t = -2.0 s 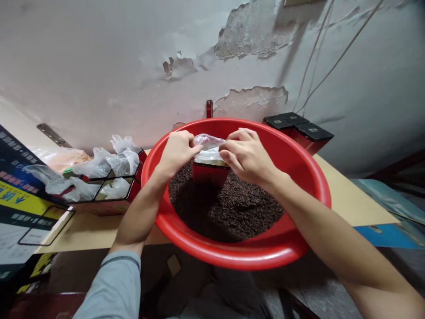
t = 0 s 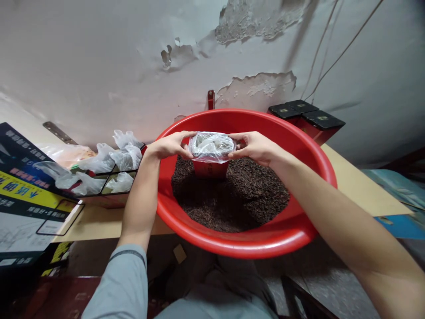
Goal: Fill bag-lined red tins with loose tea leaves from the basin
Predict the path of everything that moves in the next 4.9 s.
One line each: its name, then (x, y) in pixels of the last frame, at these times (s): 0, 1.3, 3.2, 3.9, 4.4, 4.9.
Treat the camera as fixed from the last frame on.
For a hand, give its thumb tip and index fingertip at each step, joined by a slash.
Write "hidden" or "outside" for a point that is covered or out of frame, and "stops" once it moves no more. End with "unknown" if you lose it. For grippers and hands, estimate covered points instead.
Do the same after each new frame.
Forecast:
red rectangular tin: (211, 165) (212, 163) (209, 181) (209, 181) (209, 181) (207, 185)
translucent plastic liner bag: (211, 146) (212, 148) (211, 156) hidden hidden (206, 176)
left hand: (193, 159)/(201, 137) (193, 169)/(202, 158) (201, 145)/(205, 145) unknown
right hand: (225, 158)/(218, 143) (227, 159)/(223, 159) (214, 141)/(208, 145) unknown

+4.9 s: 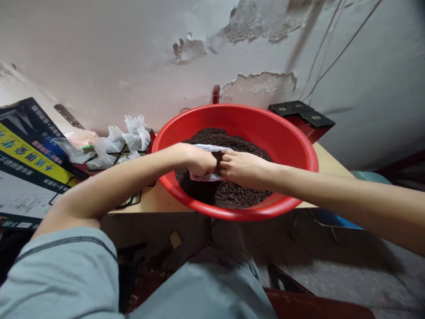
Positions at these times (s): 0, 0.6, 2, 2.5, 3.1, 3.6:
red rectangular tin: (207, 174) (208, 164) (210, 155) (215, 150) (187, 151) (186, 160)
translucent plastic liner bag: (209, 158) (207, 155) (209, 147) (215, 144) (193, 140) (189, 148)
right hand: (225, 176)/(226, 180) (220, 170)/(221, 167) (219, 134)/(221, 139) (229, 137)/(228, 137) (232, 146)/(232, 143) (228, 148)/(228, 144)

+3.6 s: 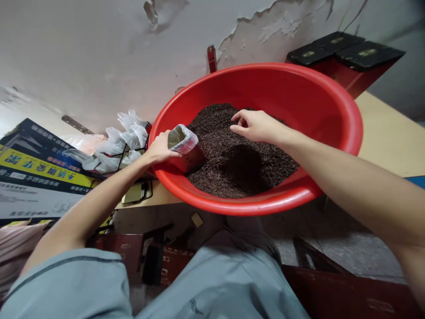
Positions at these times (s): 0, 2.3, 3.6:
red rectangular tin: (187, 151) (191, 158) (191, 158)
translucent plastic liner bag: (183, 139) (190, 150) (190, 150)
left hand: (183, 155)/(178, 134) (192, 134)/(183, 135) (190, 124)/(193, 126)
right hand: (229, 129)/(229, 124) (233, 179)/(223, 148) (184, 145)/(176, 134)

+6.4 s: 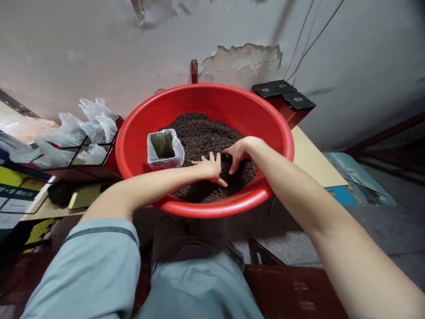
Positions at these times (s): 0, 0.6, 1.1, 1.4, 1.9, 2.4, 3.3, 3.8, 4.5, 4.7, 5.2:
left hand: (229, 187)/(222, 155) (215, 160)/(216, 156) (174, 141)/(177, 137) (163, 142)/(167, 132) (195, 138)/(191, 125) unknown

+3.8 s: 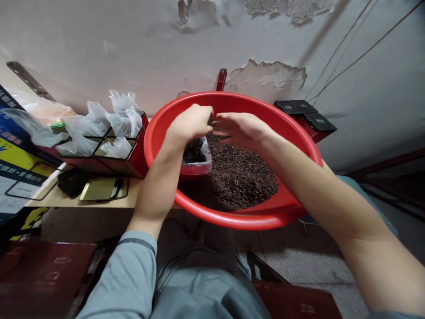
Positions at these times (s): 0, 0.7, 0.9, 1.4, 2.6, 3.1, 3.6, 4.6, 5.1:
left hand: (212, 130)/(215, 119) (235, 209)/(234, 177) (230, 202)/(233, 185) (208, 142)/(210, 132) (243, 206)/(242, 176) (235, 189)/(242, 183) (191, 145)/(194, 137) (236, 212)/(242, 181) (235, 211)/(238, 190)
right hand: (219, 118)/(213, 120) (233, 175)/(234, 164) (237, 174)/(234, 166) (213, 143)/(219, 139) (228, 168)/(229, 166) (229, 176)/(228, 174) (200, 112)/(193, 132) unknown

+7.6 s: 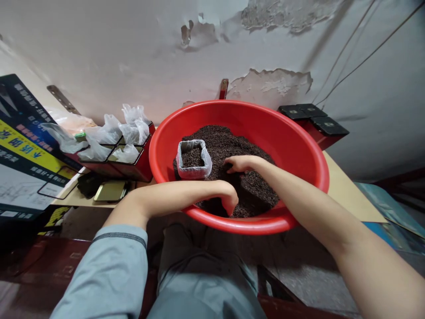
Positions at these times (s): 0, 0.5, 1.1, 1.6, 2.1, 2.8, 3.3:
left hand: (226, 217)/(230, 208) (221, 214)/(226, 215) (199, 152)/(202, 145) (196, 128)/(198, 130) (191, 130)/(193, 130) (197, 140)/(195, 145) (195, 132)/(195, 134)
right hand: (227, 172)/(222, 167) (197, 142)/(190, 130) (224, 182)/(228, 170) (209, 155)/(208, 152) (189, 166)/(185, 158) (197, 178)/(190, 170) (191, 179)/(190, 168)

